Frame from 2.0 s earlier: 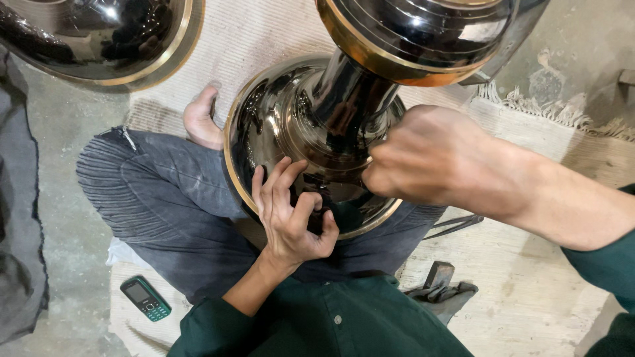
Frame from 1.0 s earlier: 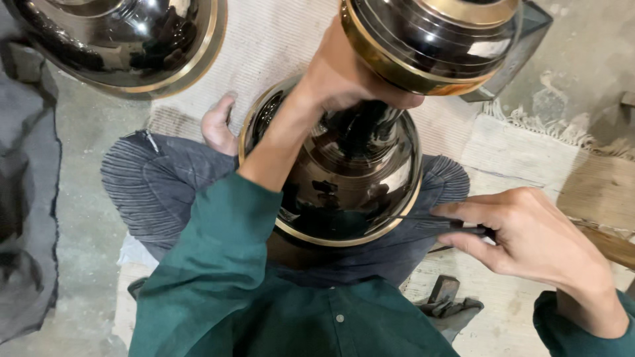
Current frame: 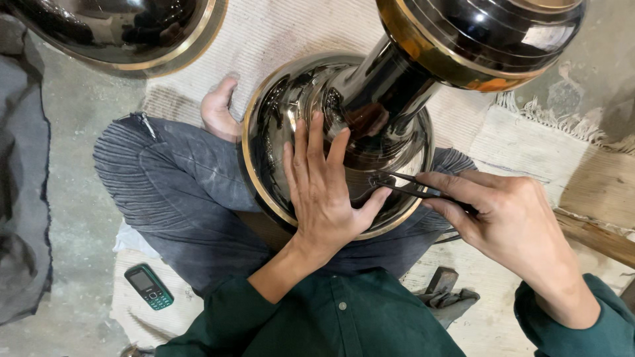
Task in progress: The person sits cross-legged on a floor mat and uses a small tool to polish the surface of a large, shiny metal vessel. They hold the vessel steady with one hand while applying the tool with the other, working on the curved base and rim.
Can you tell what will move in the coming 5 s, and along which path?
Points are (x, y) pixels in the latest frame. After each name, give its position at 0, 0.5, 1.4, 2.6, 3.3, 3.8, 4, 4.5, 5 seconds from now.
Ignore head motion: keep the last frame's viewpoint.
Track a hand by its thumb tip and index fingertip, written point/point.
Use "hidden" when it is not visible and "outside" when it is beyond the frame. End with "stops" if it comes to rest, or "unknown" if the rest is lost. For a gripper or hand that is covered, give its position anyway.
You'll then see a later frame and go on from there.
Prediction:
dark metal divider tool: (429, 189) (417, 188) (386, 185) (408, 176) hidden hidden hidden (459, 205) (444, 207)
left hand: (386, 189)/(340, 129) (385, 190)/(342, 130) (362, 199)/(303, 134) (363, 198)/(310, 133) (362, 198)/(313, 135) (361, 197)/(312, 135) (362, 197)/(313, 132) (464, 78)/(435, 6) (444, 89)/(454, 16)
right hand: (430, 207)/(424, 180) (429, 206)/(415, 177) (397, 200)/(385, 185) (409, 201)/(405, 181) (415, 169)/(440, 168) (415, 179)/(427, 169) (401, 176)/(423, 168) (467, 219)/(451, 190) (447, 215)/(454, 205)

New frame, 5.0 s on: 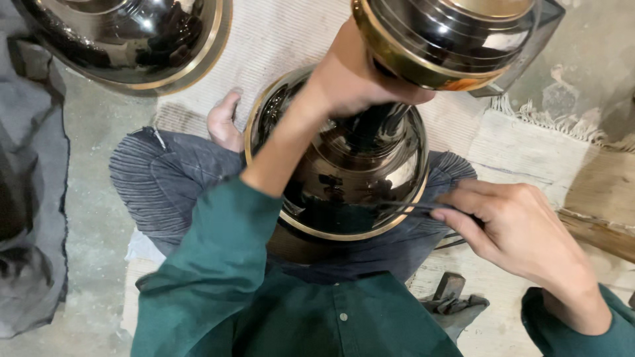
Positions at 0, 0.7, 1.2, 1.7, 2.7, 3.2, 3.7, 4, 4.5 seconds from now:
dark metal divider tool: (435, 209) (417, 189) (414, 188) (408, 187) (385, 186) (374, 185) (380, 189) (390, 184) (391, 164)
left hand: (427, 97)/(432, 31) (378, 189)/(332, 133) (378, 188)/(333, 134) (377, 187)/(332, 134) (363, 203)/(307, 143) (359, 203)/(304, 144) (360, 205)/(304, 145) (360, 207)/(325, 154) (361, 212)/(360, 175)
right hand: (437, 216)/(444, 207) (419, 203)/(411, 177) (411, 201)/(408, 175) (412, 200)/(403, 174) (399, 209)/(379, 178) (387, 200)/(377, 181) (403, 203)/(387, 187) (388, 206)/(386, 190) (402, 172)/(407, 175)

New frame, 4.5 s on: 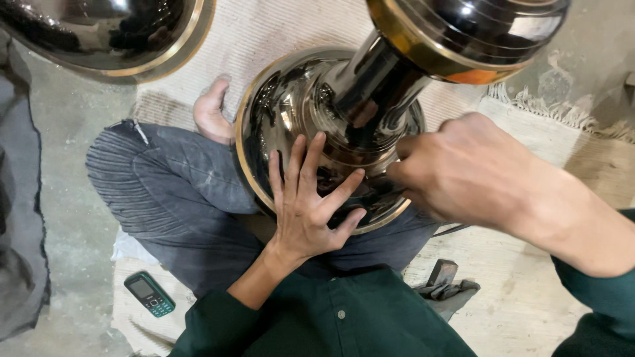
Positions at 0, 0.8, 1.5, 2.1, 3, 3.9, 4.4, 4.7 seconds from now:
dark metal divider tool: (395, 162) hidden hidden (475, 153) (426, 200) (413, 189) (407, 187) (386, 179)
left hand: (362, 210)/(361, 173) (363, 208)/(364, 172) (363, 208)/(365, 171) (369, 185)/(331, 124) (418, 112)/(428, 13) (372, 185)/(318, 129) (373, 185)/(318, 130) (369, 191)/(316, 132)
right hand: (406, 170)/(411, 173) (401, 171)/(429, 173) (381, 167)/(421, 169) (461, 170)/(456, 140) (426, 214)/(430, 195) (411, 201)/(410, 176) (407, 200)/(402, 176) (412, 195)/(389, 169)

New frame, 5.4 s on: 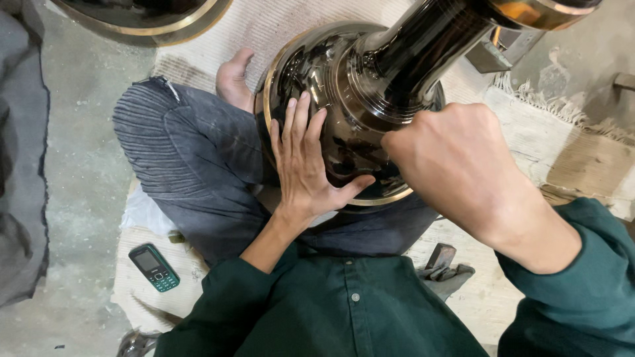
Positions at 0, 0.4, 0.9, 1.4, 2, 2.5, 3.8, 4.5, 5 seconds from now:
large black and brass long-necked vase: (411, 65) (409, 66) (408, 69) (389, 60) (390, 59) (390, 58) (394, 63) (402, 62) (403, 62)
dark metal divider tool: hidden hidden hidden (408, 133) hidden hidden (469, 182) (439, 150) (429, 150)
left hand: (374, 179)/(319, 108) (373, 178)/(317, 107) (372, 178)/(317, 108) (372, 184)/(371, 136) (379, 183)/(379, 135) (379, 182)/(381, 132) (451, 47)/outside (370, 156)/(353, 73) (387, 153)/(344, 88)
right hand: (410, 147)/(419, 158) (409, 150)/(419, 159) (426, 147)/(400, 144) (423, 137)/(398, 125) (406, 117)/(421, 122) (408, 119)/(420, 124) (459, 203)/(455, 170) (453, 158)/(441, 136) (435, 165)/(431, 140)

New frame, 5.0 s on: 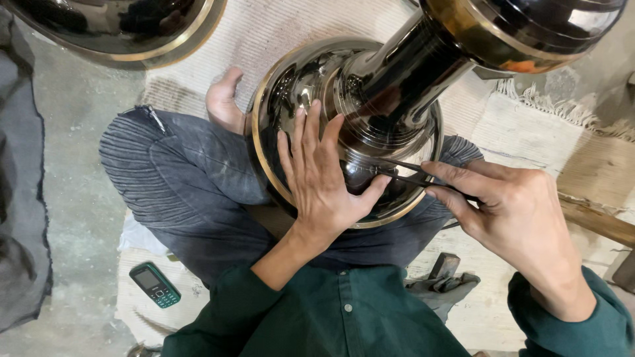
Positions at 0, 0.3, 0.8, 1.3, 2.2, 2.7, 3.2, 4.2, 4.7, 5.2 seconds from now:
dark metal divider tool: (425, 177) (423, 176) (403, 171) (401, 174) (396, 180) hidden hidden hidden hidden (474, 164)
left hand: (385, 175)/(336, 114) (385, 175)/(337, 117) (383, 179)/(334, 118) (377, 190)/(318, 126) (372, 193)/(324, 129) (375, 207)/(374, 161) (377, 205)/(376, 161) (378, 205)/(374, 164) (380, 204)/(378, 162) (388, 209)/(371, 187)
right hand: (432, 193)/(427, 166) (430, 193)/(425, 166) (424, 181)/(413, 164) (411, 178)/(413, 181) (400, 200)/(410, 183) (407, 160)/(419, 159) (419, 158)/(430, 160) (415, 148)/(439, 153) (409, 147)/(438, 152) (472, 176)/(470, 148)

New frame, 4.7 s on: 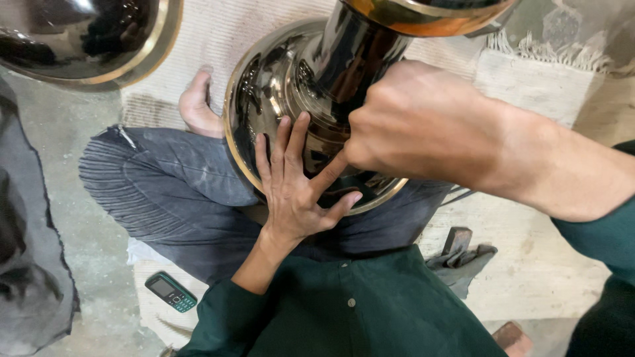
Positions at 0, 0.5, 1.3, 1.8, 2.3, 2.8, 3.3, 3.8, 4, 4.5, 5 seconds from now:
dark metal divider tool: hidden (451, 136) (442, 142) (438, 140) (433, 140) (409, 141) (404, 141) (396, 148) (394, 149) stops
left hand: (361, 191)/(351, 149) (372, 194)/(350, 175) (398, 189)/(402, 146) (396, 189)/(400, 147) (398, 189)/(393, 159) (372, 199)/(357, 206) (368, 200)/(354, 208) stops
right hand: (376, 129)/(406, 129) (450, 149)/(445, 120) (451, 156)/(444, 133) (443, 154)/(439, 131) (447, 150)/(432, 129) (442, 138)/(416, 127) (446, 135)/(411, 126) (406, 158)/(390, 146) (398, 165)/(391, 155) (409, 177)/(399, 157) (453, 152)/(403, 138)

